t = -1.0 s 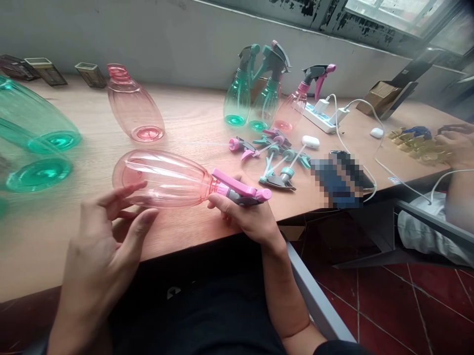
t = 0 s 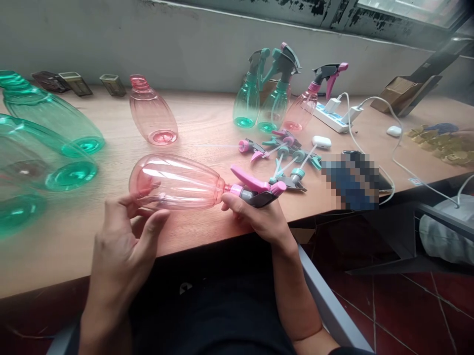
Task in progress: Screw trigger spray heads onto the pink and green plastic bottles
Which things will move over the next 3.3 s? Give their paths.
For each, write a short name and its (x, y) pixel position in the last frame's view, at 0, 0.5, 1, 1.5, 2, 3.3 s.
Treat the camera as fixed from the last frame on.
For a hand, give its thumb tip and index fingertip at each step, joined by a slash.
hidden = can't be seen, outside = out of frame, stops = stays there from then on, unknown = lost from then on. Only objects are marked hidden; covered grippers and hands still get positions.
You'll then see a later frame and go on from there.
pink and grey trigger spray head: (256, 191) (256, 188) (250, 197) (256, 195) (249, 197) (263, 181)
left hand: (170, 209)/(150, 191) (172, 208)/(149, 179) (154, 213)/(144, 189) (162, 210)/(152, 185) (161, 206)/(152, 184) (175, 212)/(156, 180)
right hand: (222, 196)/(226, 200) (223, 193)/(227, 208) (216, 204)/(225, 198) (224, 202)/(228, 179) (226, 205)/(225, 178) (230, 185)/(231, 206)

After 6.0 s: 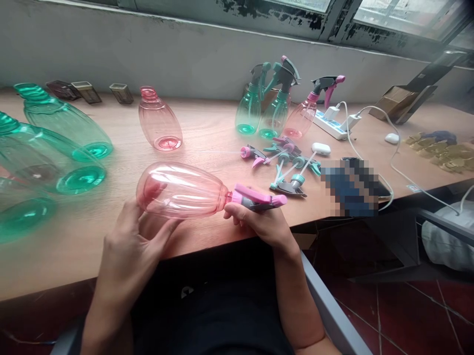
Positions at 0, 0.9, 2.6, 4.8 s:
pink plastic bottle: (182, 191) (177, 191) (185, 205) (302, 132)
pink and grey trigger spray head: (257, 200) (249, 211) (252, 193) hidden
right hand: (222, 209)/(230, 210) (223, 217)/(225, 199) (228, 196)/(228, 182) unknown

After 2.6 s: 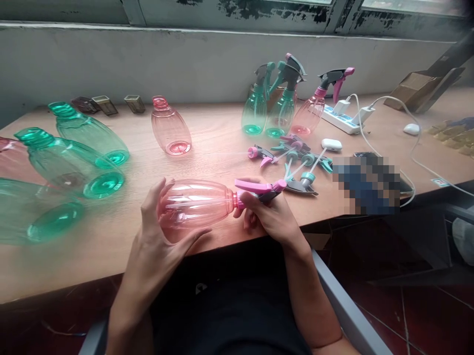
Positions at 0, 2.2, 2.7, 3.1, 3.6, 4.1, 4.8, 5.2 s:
pink plastic bottle: (196, 205) (310, 128) stops
pink and grey trigger spray head: (261, 192) hidden hidden (331, 88) stops
green plastic bottle: (36, 212) (36, 212) outside (161, 237) (179, 214) (201, 221) (203, 226) (200, 229)
teal and grey trigger spray head: (300, 185) (300, 185) (300, 185) (300, 185) (294, 194) (435, 166) (266, 205) (258, 211)
left hand: (207, 229)/(163, 180) (196, 231)/(166, 185) (32, 198)/outside (169, 238)/(146, 202) (195, 216)/(158, 186) (193, 237)/(179, 192) (197, 260)/(176, 202) (199, 267)/(160, 206)

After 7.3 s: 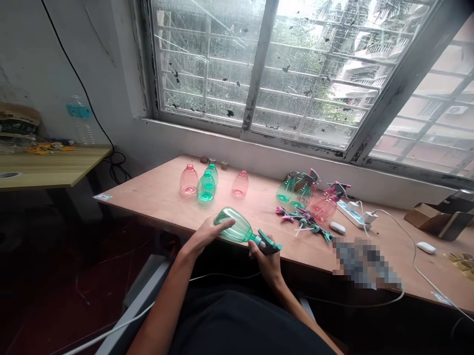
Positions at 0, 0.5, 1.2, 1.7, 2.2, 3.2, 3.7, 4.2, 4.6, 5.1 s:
green plastic bottle: (234, 226) (236, 212) (241, 212) (245, 213) stops
teal and grey trigger spray head: (267, 244) (274, 214) (274, 218) (277, 221) stops
left hand: (235, 219)/(236, 219) (237, 217)/(226, 199) (234, 212)/(227, 205) (241, 222)/(233, 205) (243, 219)/(234, 201) (242, 220)/(235, 202) stops
right hand: (249, 240)/(255, 242) (256, 216)/(260, 220) (258, 211)/(257, 218) (262, 216)/(261, 224) (262, 217)/(262, 224) (261, 218)/(260, 225) (262, 217)/(261, 222) (263, 217)/(263, 222) stops

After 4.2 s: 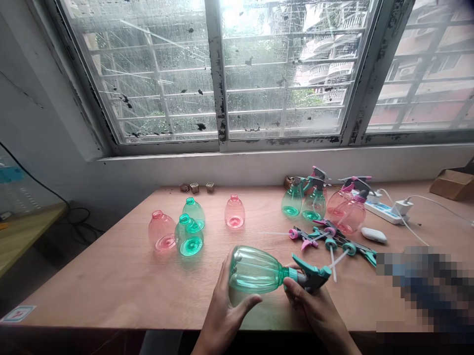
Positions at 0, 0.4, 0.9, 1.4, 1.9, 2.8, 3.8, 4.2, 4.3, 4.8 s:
green plastic bottle: (256, 270) (259, 268) (260, 269) (260, 265) (258, 266) (263, 261) stops
left hand: (255, 290)/(235, 250) (255, 288)/(237, 250) (255, 286)/(239, 251) (253, 282)/(241, 251) (244, 277)/(236, 258) (248, 281)/(238, 258) (249, 278)/(240, 259) (255, 284)/(241, 255) (251, 280)/(240, 256) (254, 284)/(242, 254)

